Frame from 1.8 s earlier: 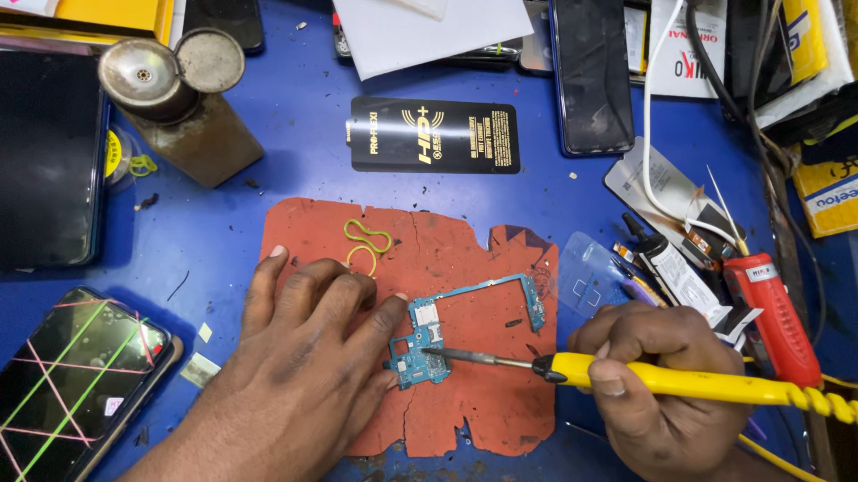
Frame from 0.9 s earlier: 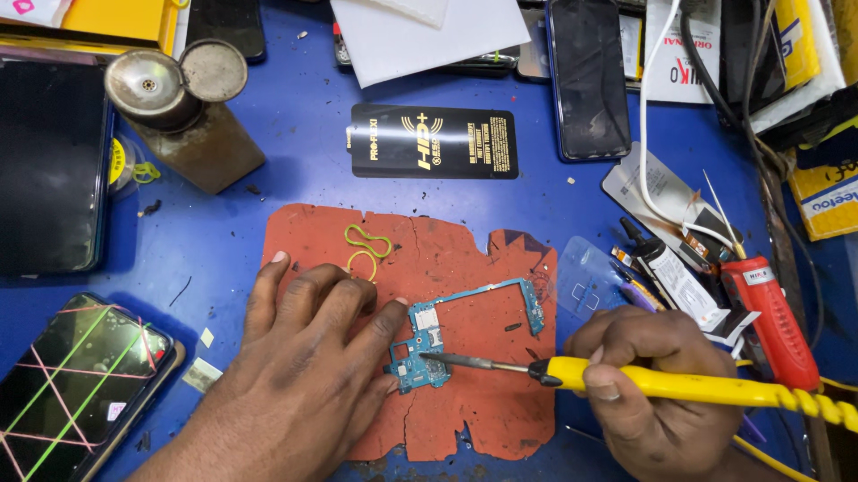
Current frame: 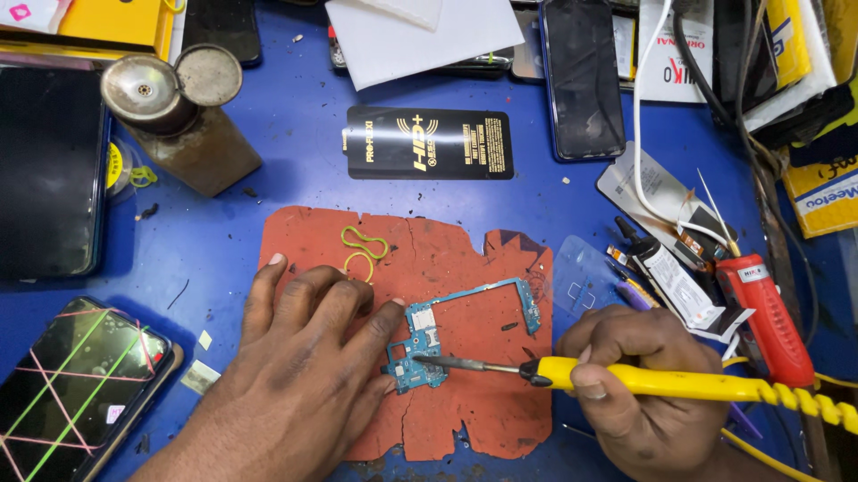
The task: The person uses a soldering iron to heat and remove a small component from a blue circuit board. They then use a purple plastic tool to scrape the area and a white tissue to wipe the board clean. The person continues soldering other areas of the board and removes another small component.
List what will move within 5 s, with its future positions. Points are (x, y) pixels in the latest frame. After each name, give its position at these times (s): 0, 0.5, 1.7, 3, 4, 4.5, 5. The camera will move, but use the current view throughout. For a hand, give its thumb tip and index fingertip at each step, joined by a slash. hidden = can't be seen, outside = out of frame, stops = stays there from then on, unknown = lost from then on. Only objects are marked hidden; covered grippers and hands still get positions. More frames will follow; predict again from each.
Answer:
right hand: (587, 367)/(598, 353) (596, 364)/(609, 353) (604, 361)/(620, 351) (584, 362)/(597, 355) (587, 365)/(601, 354) (589, 365)/(601, 354) (597, 366)/(612, 356)

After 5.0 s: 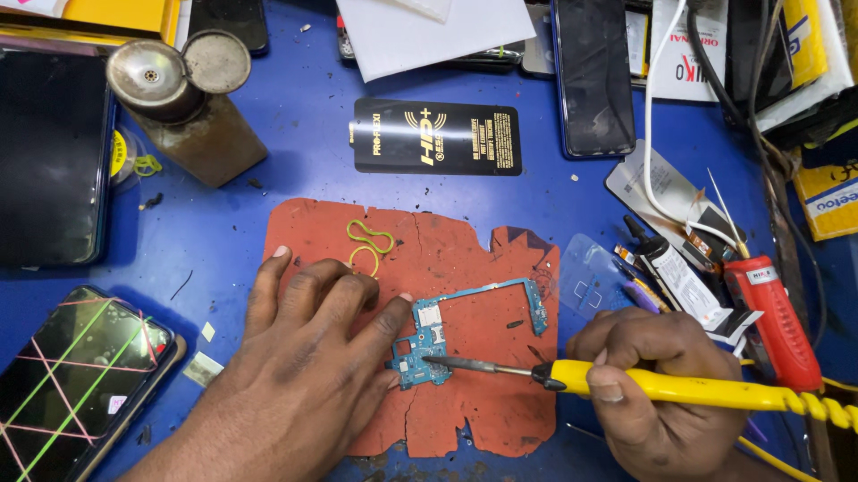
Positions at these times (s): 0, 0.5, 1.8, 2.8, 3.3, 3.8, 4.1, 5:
yellow soldering iron: (642, 386) (641, 384) (644, 380) (650, 381) (656, 380) (654, 382) (659, 381) (662, 387)
right hand: (601, 366)/(616, 356) (605, 371)/(617, 353) (603, 359)/(618, 353) (618, 355)/(629, 351) (629, 358)/(640, 354) (622, 356)/(632, 355) (630, 356)/(642, 355) (638, 361)/(644, 355)

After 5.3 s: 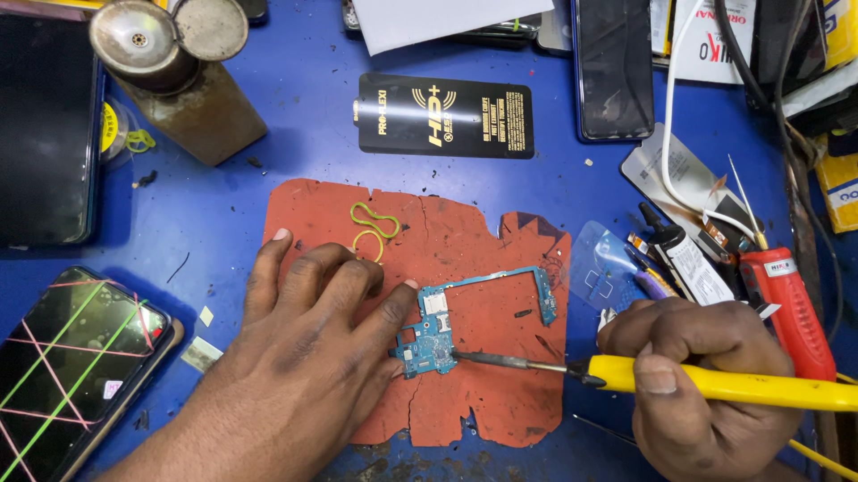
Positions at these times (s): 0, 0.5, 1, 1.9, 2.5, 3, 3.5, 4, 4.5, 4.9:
yellow soldering iron: (678, 380) (672, 384) (669, 385) (665, 380) (660, 379) (661, 371) (657, 370) (654, 370) stops
right hand: (655, 357)/(661, 348) (645, 356)/(653, 351) (641, 357)/(650, 352) (638, 356)/(647, 351) (633, 354)/(645, 347) (644, 354)/(652, 342) (631, 347)/(641, 339) (626, 347)/(639, 340) (633, 351)/(646, 340) (625, 354)/(633, 342)

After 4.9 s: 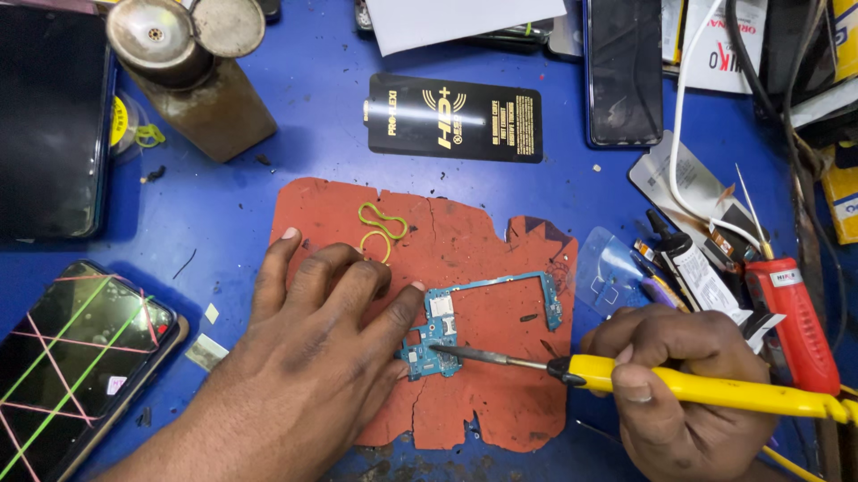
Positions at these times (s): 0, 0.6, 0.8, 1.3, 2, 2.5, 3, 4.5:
yellow soldering iron: (657, 383) (657, 381) (655, 382) (656, 382) (661, 380) (659, 381) (665, 378) (686, 377)
right hand: (631, 361)/(639, 348) (618, 363)/(628, 349) (615, 362)/(629, 352) (616, 360)/(629, 350) (635, 358)/(648, 348) (631, 359)/(637, 353) (633, 347)/(647, 347) (666, 362)/(673, 390)

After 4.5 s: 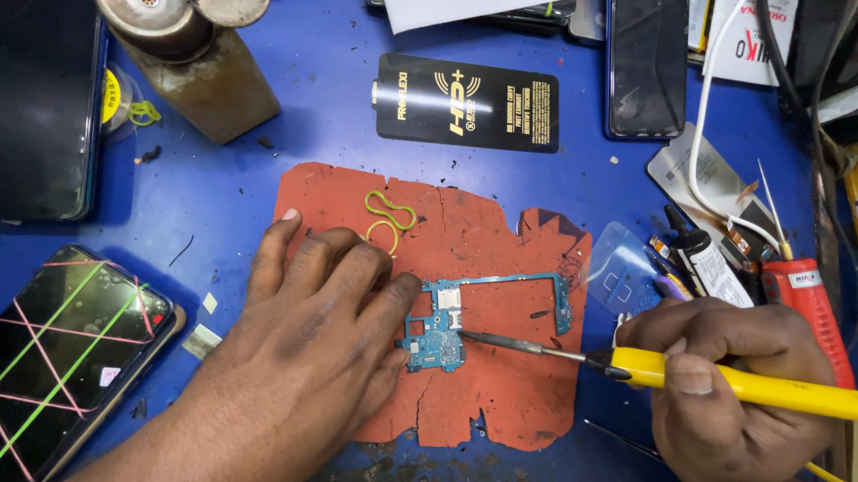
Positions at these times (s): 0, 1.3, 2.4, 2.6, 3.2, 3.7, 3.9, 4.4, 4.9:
yellow soldering iron: (697, 378) (691, 378) (687, 381) (686, 381) (682, 380) stops
right hand: (678, 363)/(681, 390) (676, 357)/(677, 364) (667, 360)/(666, 379) (657, 351)/(659, 373) (665, 357)/(672, 355) (662, 360)/(673, 356) (665, 361)/(675, 349) (661, 356)/(670, 351) (657, 360)/(670, 349)

